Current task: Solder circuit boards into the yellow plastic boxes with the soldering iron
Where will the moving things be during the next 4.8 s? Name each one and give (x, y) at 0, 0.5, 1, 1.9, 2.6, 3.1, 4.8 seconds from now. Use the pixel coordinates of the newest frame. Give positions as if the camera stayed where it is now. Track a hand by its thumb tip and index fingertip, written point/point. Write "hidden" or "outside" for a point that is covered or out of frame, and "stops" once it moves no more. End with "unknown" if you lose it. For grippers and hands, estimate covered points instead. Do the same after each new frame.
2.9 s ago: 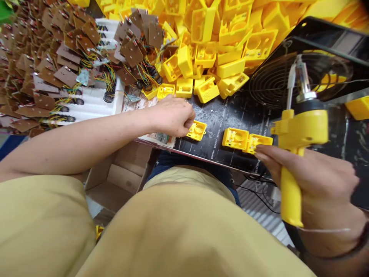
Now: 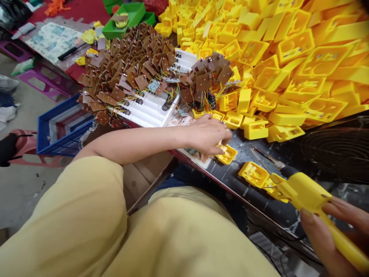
brown circuit board with wires: hidden (188, 51) (270, 165) hidden hidden hidden hidden
left hand: (216, 145)/(215, 145) (189, 52)/(179, 66) (275, 153)/(263, 163) (284, 169)/(272, 167) (230, 158)/(227, 160) (231, 157)/(225, 160) (240, 154)/(237, 158)

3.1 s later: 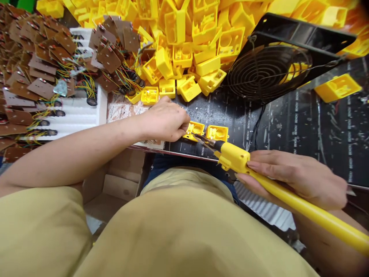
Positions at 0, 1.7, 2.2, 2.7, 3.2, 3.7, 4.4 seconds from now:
yellow soldering iron: hidden hidden (229, 150) (243, 149) (252, 149) (287, 125) (223, 115)
yellow plastic box: (194, 131) (194, 131) (194, 131) (194, 131) (194, 131) (194, 131) (176, 132)
yellow plastic box: (217, 134) (217, 134) (217, 134) (217, 134) (217, 134) (217, 134) (197, 136)
left hand: (179, 129)/(176, 134) (185, 123)/(186, 127) (186, 120)/(184, 126) (185, 120)/(184, 126) (184, 121)/(182, 126) (185, 122)/(183, 127) (177, 139)/(179, 116)

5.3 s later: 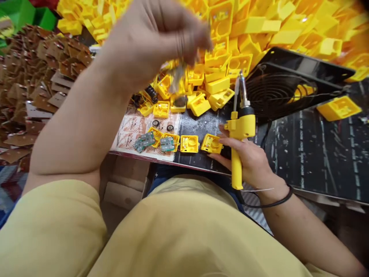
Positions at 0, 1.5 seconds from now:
yellow soldering iron: (240, 129) (272, 108)
small green circuit board with wires: (178, 78) (226, 128)
left hand: (229, 4)/(203, 57) (169, 96)/(159, 43)
right hand: (210, 155)/(217, 141) (221, 133)/(235, 120)

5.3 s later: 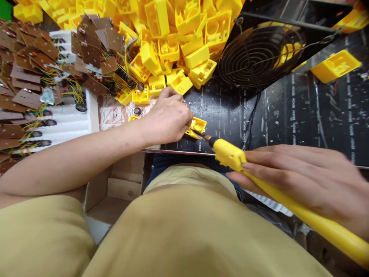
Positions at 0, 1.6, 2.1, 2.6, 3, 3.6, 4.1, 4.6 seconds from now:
yellow soldering iron: hidden hidden hidden hidden (221, 109) (211, 115) (217, 109) (235, 110)
yellow plastic box: hidden hidden hidden (174, 126) (173, 129) (197, 135) (197, 132) (204, 130)
yellow plastic box: hidden hidden hidden hidden hidden (164, 134) (161, 133) (153, 128)
yellow plastic box: hidden hidden hidden (171, 94) (171, 94) (173, 112) stops
left hand: (186, 122)/(181, 127) (159, 168)/(157, 167) (204, 85)/(210, 71) (180, 131)/(183, 116) (172, 123)/(169, 108) (161, 116)/(164, 122) (166, 136)/(160, 123) (155, 139)/(148, 110)

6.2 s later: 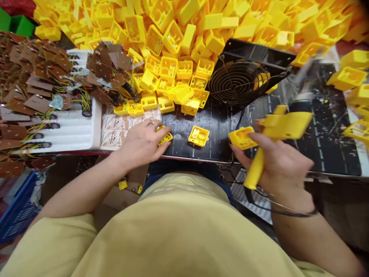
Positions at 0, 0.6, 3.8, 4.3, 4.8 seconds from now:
yellow soldering iron: (280, 129) (244, 125) (205, 153) (209, 151) (212, 149)
yellow plastic box: (243, 138) (217, 139) (193, 138) stops
yellow plastic box: (198, 137) (187, 136) (182, 137) stops
left hand: (167, 141)/(167, 130) (191, 148)/(189, 123) (155, 143)/(158, 144) (155, 140)/(159, 138) (157, 136)/(158, 138)
right hand: (231, 146)/(244, 135) (211, 145)/(217, 136) (205, 169)/(210, 163) unknown

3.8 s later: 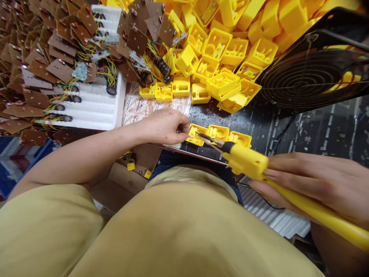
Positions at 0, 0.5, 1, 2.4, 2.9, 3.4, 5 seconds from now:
yellow soldering iron: (251, 163) (252, 160) (253, 158) (268, 153) (300, 141) (359, 121) (299, 173)
brown circuit board with wires: hidden hidden hidden hidden outside (217, 87) (167, 84)
left hand: (180, 135)/(182, 137) (181, 132)/(185, 131) (184, 128)/(185, 131) (179, 95)/(176, 90) (182, 14)/(174, 21) (222, 87)/(205, 87) (203, 133)/(200, 133)

